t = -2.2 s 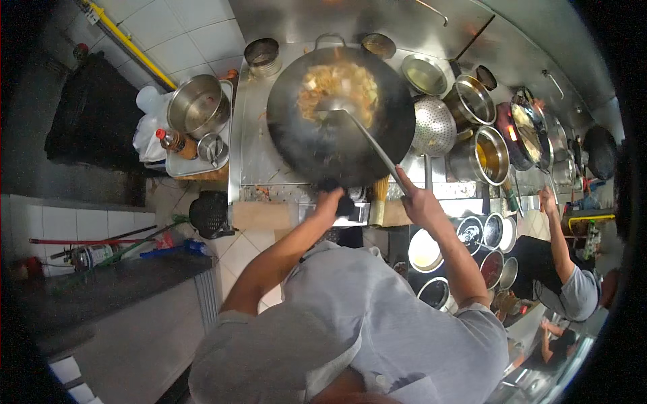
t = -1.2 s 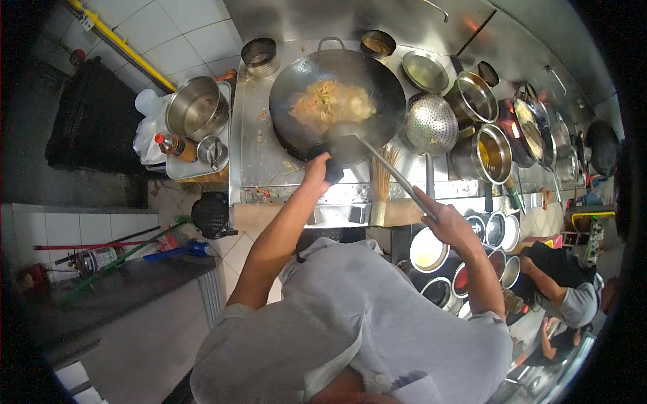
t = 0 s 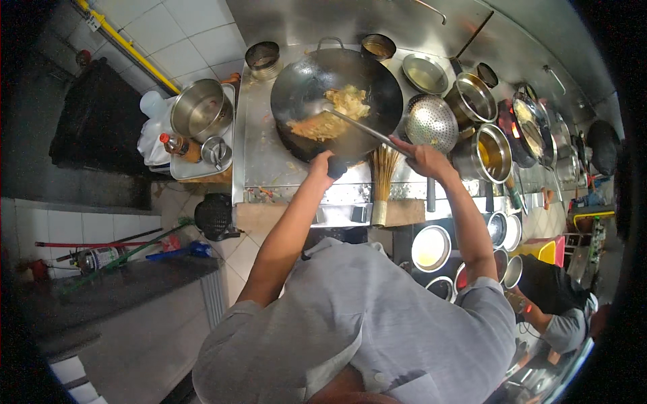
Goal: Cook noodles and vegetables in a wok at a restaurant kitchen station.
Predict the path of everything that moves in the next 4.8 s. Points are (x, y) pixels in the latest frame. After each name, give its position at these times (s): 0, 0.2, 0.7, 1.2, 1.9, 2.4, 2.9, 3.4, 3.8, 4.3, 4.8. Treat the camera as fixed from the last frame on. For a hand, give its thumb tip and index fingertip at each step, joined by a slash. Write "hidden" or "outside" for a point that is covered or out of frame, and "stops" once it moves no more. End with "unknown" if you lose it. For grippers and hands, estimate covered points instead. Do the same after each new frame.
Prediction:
large black wok: (337, 105) (335, 111) (340, 130) (339, 128) (339, 105) (335, 117) (338, 120) (340, 126) (335, 105) (336, 104) (332, 115)
long-handled steel ladle: (359, 125) (365, 144) (378, 143) (377, 137) (393, 131) (381, 163) (369, 161) (380, 147) (390, 142) (371, 119) (368, 154)
black cloth: (336, 167) (339, 170) (341, 210) (342, 213) (332, 167) (333, 174) (330, 191) (337, 205) (327, 166) (329, 165) (338, 172)
stir-fried noodles and vegetables: (334, 113) (344, 114) (343, 82) (333, 86) (330, 105) (322, 109) (336, 99) (335, 89) (325, 105) (327, 105) (340, 114)
left hand: (332, 151)/(336, 151) (333, 155)/(339, 156) (337, 195)/(337, 191) (342, 198)/(343, 193) (333, 153)/(336, 157) (330, 158)/(335, 161) (326, 178)/(332, 178) (332, 187)/(334, 187) (328, 153)/(330, 156) (331, 151)/(333, 152) (332, 156)/(337, 156)
right hand: (401, 161)/(386, 134) (414, 200)/(401, 166) (415, 205)/(409, 172) (413, 199)/(406, 165) (396, 172)/(403, 148) (421, 224)/(414, 188) (411, 223)/(405, 184) (414, 216)/(410, 180) (400, 193)/(404, 164) (376, 151)/(378, 127) (420, 205)/(408, 170)

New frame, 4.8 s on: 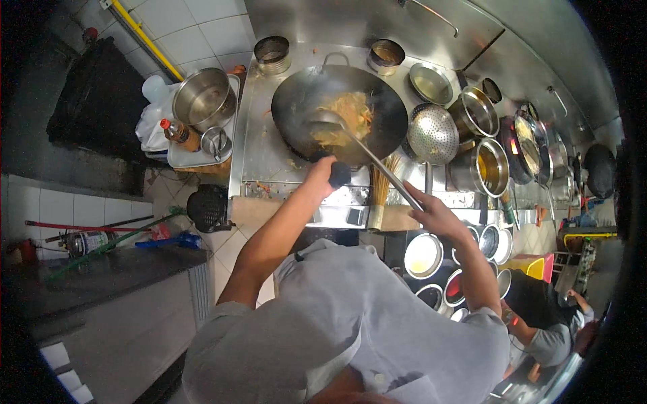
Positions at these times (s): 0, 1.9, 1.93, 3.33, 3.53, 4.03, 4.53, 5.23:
large black wok: (339, 115) (354, 145) (354, 145) outside outside (440, 400) outside (439, 399)
long-handled steel ladle: (372, 158) (388, 199) (389, 202) outside outside outside outside outside
black cloth: (339, 173) (310, 215) (308, 216) (377, 381) (391, 384) (434, 371) stops
stir-fried noodles and vegetables: (346, 115) (367, 142) (368, 142) outside outside outside outside outside
left hand: (335, 156)/(340, 157) (315, 205)/(316, 198) (314, 204)/(315, 197) (386, 385)/(391, 381) (396, 388)/(405, 384) (436, 376)/(443, 374) (438, 380)/(440, 378) (440, 376)/(442, 373)
right hand: (419, 213)/(410, 177) (395, 229)/(392, 207) (395, 234)/(393, 211) outside outside outside outside (305, 403)/outside

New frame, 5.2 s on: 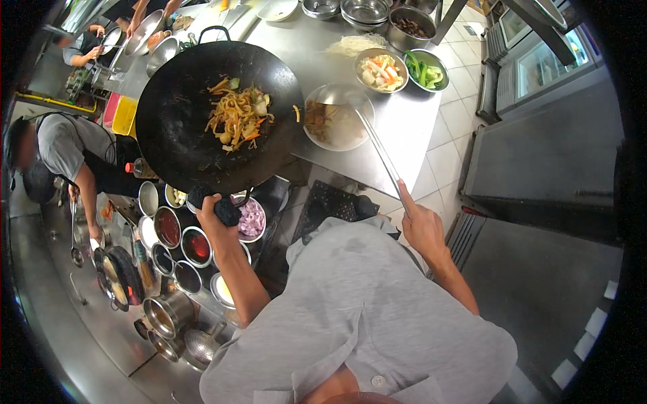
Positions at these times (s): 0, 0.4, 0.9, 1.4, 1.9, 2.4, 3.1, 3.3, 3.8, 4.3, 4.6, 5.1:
large black wok: (219, 117) (242, 111) (251, 95) (248, 95) (246, 83) (235, 71) (238, 77) (243, 72) (246, 73) (234, 70) (215, 114) (229, 329)
long-handled steel ladle: (380, 151) (339, 131) (339, 136) (359, 137) (356, 144) (364, 135) (358, 140) (336, 130) (375, 140) (384, 144) (348, 141) (271, 270)
black cloth: (221, 207) (239, 210) (243, 193) (239, 198) (254, 178) (250, 163) (249, 172) (256, 169) (255, 171) (245, 162) (229, 225) (297, 383)
stir-fried noodles and vegetables: (240, 115) (259, 108) (273, 104) (344, 125) stops
left hand: (215, 194)/(212, 188) (234, 197)/(228, 185) (242, 183)/(233, 168) (236, 188)/(225, 169) (248, 166)/(236, 154) (244, 153)/(229, 146) (244, 161)/(231, 151) (250, 158)/(237, 147) (248, 159)/(235, 150) (238, 153)/(224, 147) (215, 213)/(209, 206) (284, 383)/(280, 378)
right hand: (408, 218)/(404, 179) (361, 195)/(363, 162) (387, 197)/(377, 171) (409, 181)/(391, 163) (393, 199)/(386, 175) (397, 197)/(395, 170) (401, 192)/(393, 169) (377, 188)/(373, 161) (416, 192)/(408, 171) (426, 205)/(422, 183) (408, 207)/(405, 181) (351, 253)/(334, 247)

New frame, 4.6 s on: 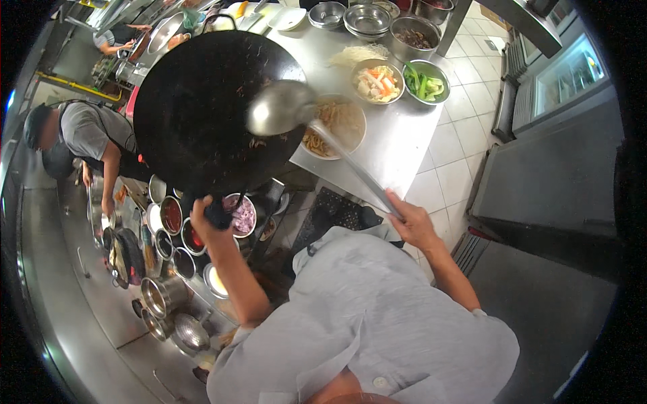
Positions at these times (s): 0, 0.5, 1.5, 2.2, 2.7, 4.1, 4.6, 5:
large black wok: (219, 114) (212, 314) (250, 378) (246, 374) stops
long-handled steel ladle: (337, 147) (246, 261) (198, 372) (185, 358) (178, 343) (177, 340) (176, 357) (206, 386)
black cloth: (215, 213) (258, 374) (273, 380) (268, 364) (263, 363) (320, 348) (318, 348) (286, 391)
left hand: (204, 201)/(201, 194) (248, 372)/(246, 366) (272, 378)/(276, 375) (270, 364)/(270, 362) (266, 364)/(267, 361) (315, 346)/(328, 353) (318, 348)/(332, 351) (262, 384)/(257, 374)
right hand: (392, 219)/(390, 192) (325, 256)/(310, 248) (212, 351)/(205, 350) (189, 347)/(187, 346) (177, 334)/(179, 336) (185, 328)/(183, 326) (170, 347)/(175, 351) (202, 372)/(211, 375)

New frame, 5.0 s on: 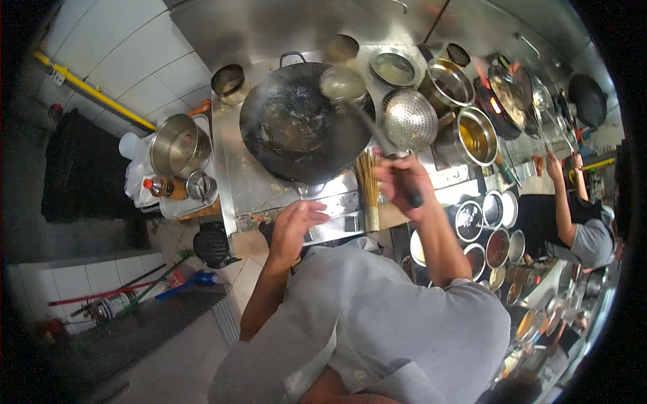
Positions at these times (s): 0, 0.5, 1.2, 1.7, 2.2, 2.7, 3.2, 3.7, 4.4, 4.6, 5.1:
long-handled steel ladle: (372, 127) (309, 165) (289, 175) (277, 182) (275, 184) (298, 181) (389, 173) (373, 195) stops
bamboo wok brush: (369, 190) (370, 187) (324, 122) (321, 75) (320, 112) (344, 88) (376, 99) (303, 139) (294, 149) (295, 105) (335, 104)
left hand: (300, 204)/(317, 204) (307, 196)/(320, 199) (297, 191)/(302, 193) (283, 219)/(284, 204) (257, 238)/(254, 207) (276, 238)/(274, 209) (375, 211)/(374, 189) (328, 176)/(325, 177) (328, 181)/(325, 181) (331, 178)/(328, 180) (334, 177)/(327, 181)
right hand: (399, 160)/(378, 152) (362, 215)/(375, 192) (345, 129)/(346, 125) (337, 92)/(342, 85) (334, 109)/(334, 110) (360, 102)/(361, 102) (398, 137)/(403, 116) (317, 140)/(325, 134) (313, 149)/(319, 142) (308, 116)/(318, 110) (342, 112)/(350, 99)

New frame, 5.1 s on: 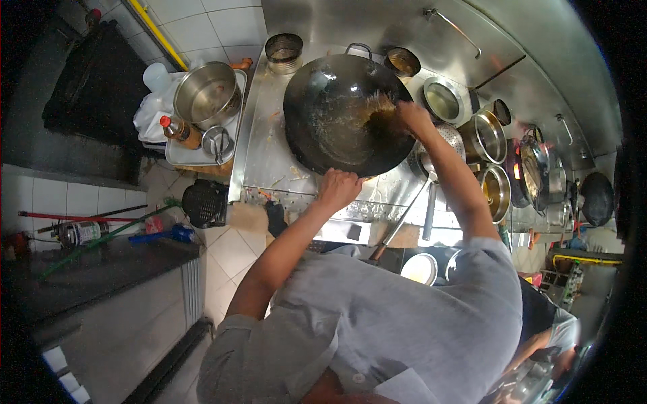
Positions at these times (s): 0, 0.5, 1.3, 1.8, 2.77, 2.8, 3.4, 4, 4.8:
black cloth: (275, 217) (275, 217) (275, 217) (275, 217) (268, 219) (269, 218) (341, 183) (315, 177) (298, 169)
bamboo wok brush: (384, 114) (391, 145) (367, 98) (331, 123) (323, 143) (330, 151) (336, 144) (332, 139) (403, 168)
left hand: (359, 182)/(351, 183) (356, 181)/(347, 184) (353, 181)/(342, 183) (350, 182)/(341, 183) (274, 219)/(264, 206) (276, 218)/(268, 205) (336, 169)/(326, 170) (314, 165)/(306, 154) (303, 160)/(286, 144)
right hand: (388, 124)/(399, 115) (404, 157)/(409, 149) (377, 110)/(386, 106) (343, 129)/(350, 126) (340, 160)/(345, 154) (350, 164)/(356, 157) (357, 156)/(359, 152) (346, 153)/(350, 143) (395, 194)/(401, 187)

